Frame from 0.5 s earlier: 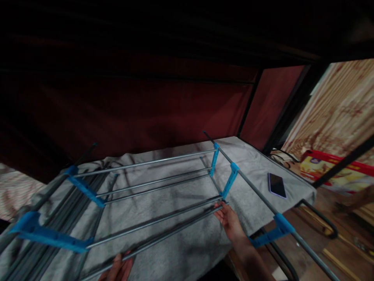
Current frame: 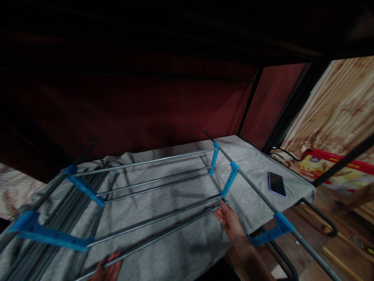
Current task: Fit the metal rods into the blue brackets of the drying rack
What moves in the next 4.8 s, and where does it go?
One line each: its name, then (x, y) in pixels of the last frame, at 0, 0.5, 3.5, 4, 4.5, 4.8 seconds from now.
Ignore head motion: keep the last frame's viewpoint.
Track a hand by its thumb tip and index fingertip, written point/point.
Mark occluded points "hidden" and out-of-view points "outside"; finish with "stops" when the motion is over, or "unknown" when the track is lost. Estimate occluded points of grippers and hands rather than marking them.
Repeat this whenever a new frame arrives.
gray metal rod: (164, 235) (163, 238) (172, 236) (180, 232) stops

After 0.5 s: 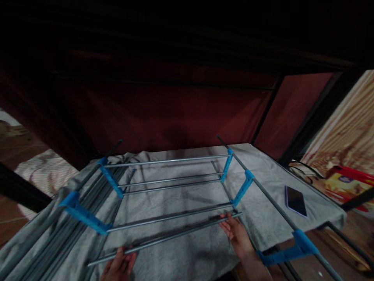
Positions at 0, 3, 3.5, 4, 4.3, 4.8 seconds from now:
gray metal rod: (172, 236) (181, 235) (188, 234) (188, 234) (187, 234) (186, 236)

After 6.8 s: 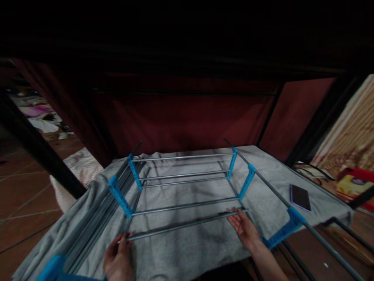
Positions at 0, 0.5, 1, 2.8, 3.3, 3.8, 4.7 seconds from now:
gray metal rod: (187, 225) (184, 219) (181, 223) (196, 165) (186, 214) (182, 221) (190, 224)
left hand: (126, 237)/(122, 238) (123, 233)/(119, 234) (162, 226)/(161, 225) (192, 215)/(192, 210) (167, 227)/(168, 226) (163, 229)/(169, 226) (137, 238)/(139, 234)
right hand: (237, 210)/(236, 212) (240, 203)/(242, 204) (236, 208)/(238, 210) unknown

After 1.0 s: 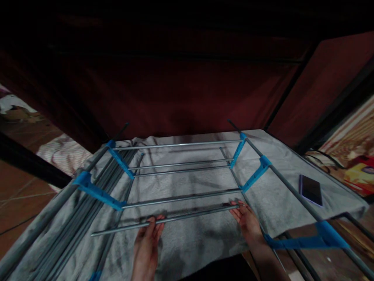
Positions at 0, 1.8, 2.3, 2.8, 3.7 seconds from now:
gray metal rod: (175, 219) (193, 156) (181, 211) (177, 217) (186, 218)
left hand: (155, 221)/(153, 221) (187, 219)/(188, 209) (159, 227)/(160, 223) (155, 226)/(162, 221) (127, 232)/(130, 227)

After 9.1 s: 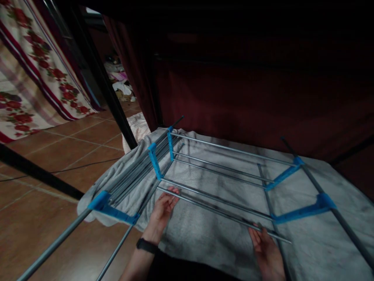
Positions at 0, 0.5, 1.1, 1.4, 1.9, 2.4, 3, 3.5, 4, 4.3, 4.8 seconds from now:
gray metal rod: (217, 212) (206, 207) (205, 210) (208, 211) (209, 212) (214, 214) (214, 215) (218, 219) (219, 219) (220, 219) (217, 217)
left hand: (172, 197)/(172, 191) (168, 198)/(167, 197) (173, 198)/(172, 198) (174, 199)/(174, 200) (178, 198)/(174, 200) (180, 198)/(177, 204) (188, 211)/(194, 206) (180, 210)/(189, 205) (174, 210)/(185, 203) (166, 206)/(175, 198) (165, 206)/(172, 198)
right hand: (263, 231)/(261, 229) (261, 223)/(261, 223) (266, 227)/(264, 228) unknown

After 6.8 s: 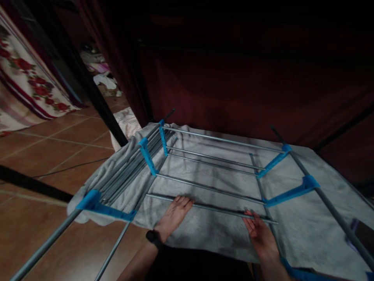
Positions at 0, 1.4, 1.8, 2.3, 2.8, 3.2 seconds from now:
gray metal rod: (209, 208) (212, 209) (211, 208) (219, 209) stops
left hand: (184, 208)/(194, 203) (182, 209)/(194, 204) (180, 208)/(191, 202) (166, 200)/(174, 196) (163, 198)/(169, 195) (162, 199)/(168, 195)
right hand: (254, 216)/(254, 216) (254, 213)/(254, 216) (254, 215)/(255, 218) (264, 216)/(265, 221) (268, 222)/(269, 223) (267, 223)/(269, 222)

